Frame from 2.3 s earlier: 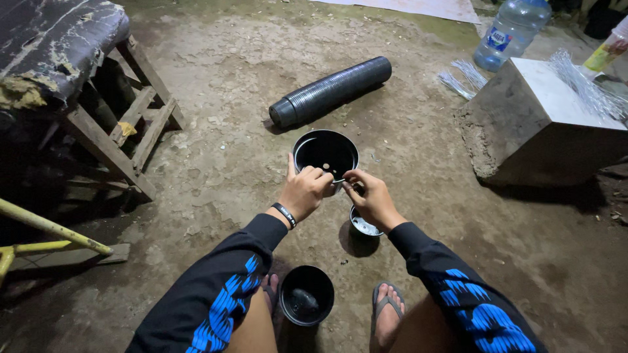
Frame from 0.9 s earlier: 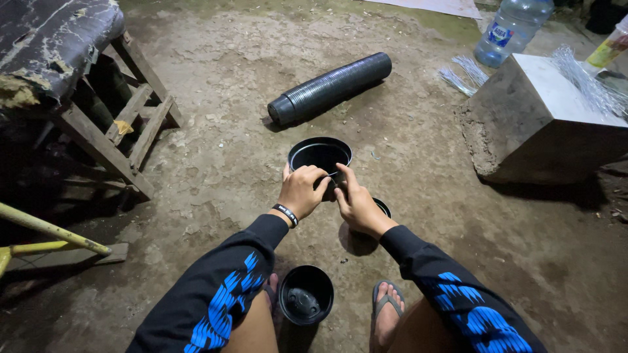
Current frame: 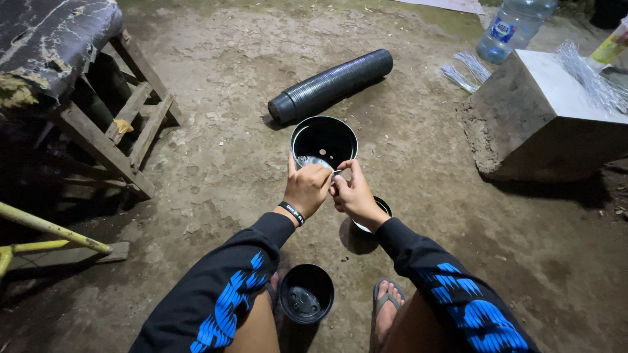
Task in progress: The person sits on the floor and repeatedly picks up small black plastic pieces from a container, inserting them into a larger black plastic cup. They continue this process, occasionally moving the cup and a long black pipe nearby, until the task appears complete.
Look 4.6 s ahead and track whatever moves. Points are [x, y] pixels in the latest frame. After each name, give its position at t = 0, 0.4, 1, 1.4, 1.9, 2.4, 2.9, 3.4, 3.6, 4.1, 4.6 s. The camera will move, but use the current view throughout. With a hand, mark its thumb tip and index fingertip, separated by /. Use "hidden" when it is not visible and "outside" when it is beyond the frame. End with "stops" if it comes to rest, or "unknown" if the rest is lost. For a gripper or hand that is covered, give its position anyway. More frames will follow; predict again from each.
black plastic pot: [324, 146] [324, 142] [316, 146] [322, 151] [326, 171] [370, 204] [372, 206] [375, 192] [370, 164] [352, 126] [317, 132]
black plastic pot: [371, 218] [371, 218] [371, 218] [371, 218] [371, 218] [371, 218] [373, 208] [377, 189] [372, 162] [355, 126] [322, 120]
left hand: [331, 175]/[328, 177] [332, 175]/[332, 177] [326, 171]/[324, 176] [333, 176]/[330, 179] [335, 185]/[330, 187] [369, 234]/[371, 225] [366, 249]/[370, 232] [319, 148]/[316, 139] [255, 121]/[249, 113] [250, 200]/[244, 177] [301, 144]/[293, 136]
right hand: [334, 177]/[337, 170] [335, 175]/[339, 168] [333, 179]/[331, 184] [338, 184]/[346, 192] [327, 296]/[326, 288] [377, 283]/[375, 268] [387, 231]/[398, 215] [384, 202]/[381, 205] [379, 172]/[378, 172] [359, 136]/[359, 137] [327, 146]/[326, 139]

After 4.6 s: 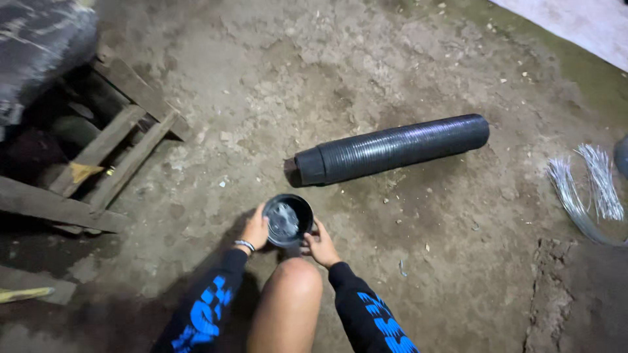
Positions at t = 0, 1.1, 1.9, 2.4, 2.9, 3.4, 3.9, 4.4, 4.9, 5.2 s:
black plastic pot: [287, 220] hidden [217, 177] stops
long stack of black pots: [391, 149] [343, 133] [383, 59] [326, 52] [347, 48] [352, 57] [317, 119] stops
shorter stack of black pots: hidden hidden hidden hidden hidden [366, 8] [364, 2] [359, 11] [194, 71] [188, 124]
left hand: [271, 216]/[267, 198] [270, 192]/[274, 140] [295, 174]/[275, 140] [312, 178]/[278, 150] [344, 119]/[303, 38] [336, 119]/[298, 34] [351, 92]/[305, 6] [351, 85]/outside [222, 135]/[134, 56] [224, 188]/[171, 139]
right hand: [303, 234]/[311, 216] [423, 118]/[438, 124] outside outside [415, 28]/outside [350, 113]/[378, 52] [362, 85]/[395, 19] [366, 80]/[402, 16] [240, 126]/[262, 30] [227, 184]/[223, 130]

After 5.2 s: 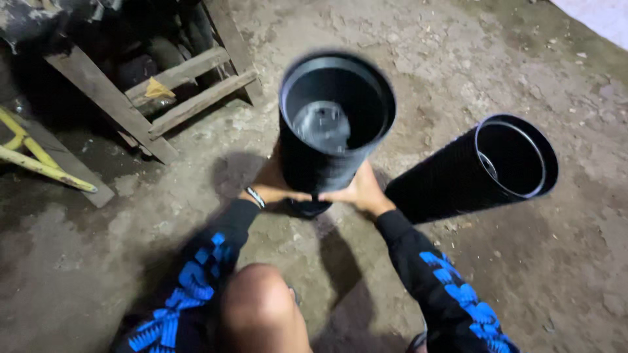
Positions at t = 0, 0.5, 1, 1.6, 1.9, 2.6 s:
long stack of black pots: [473, 172] [473, 172] [473, 172] [492, 182] [496, 184] [480, 187]
shorter stack of black pots: [329, 127] [324, 162] stops
black plastic pot with drainage holes: [515, 157] [515, 157] [515, 157] [515, 157] [510, 169] [578, 72]
left hand: [311, 197]/[284, 127] [299, 207]/[286, 158] [284, 140]/[279, 106] [491, 212]/[514, 183] [487, 203]/[473, 200] [522, 131]/[521, 120]
right hand: [320, 197]/[341, 140] [326, 220]/[344, 173] [371, 240]/[377, 233] [478, 234]/[522, 211] [446, 205]/[518, 190] [443, 201]/[523, 193]

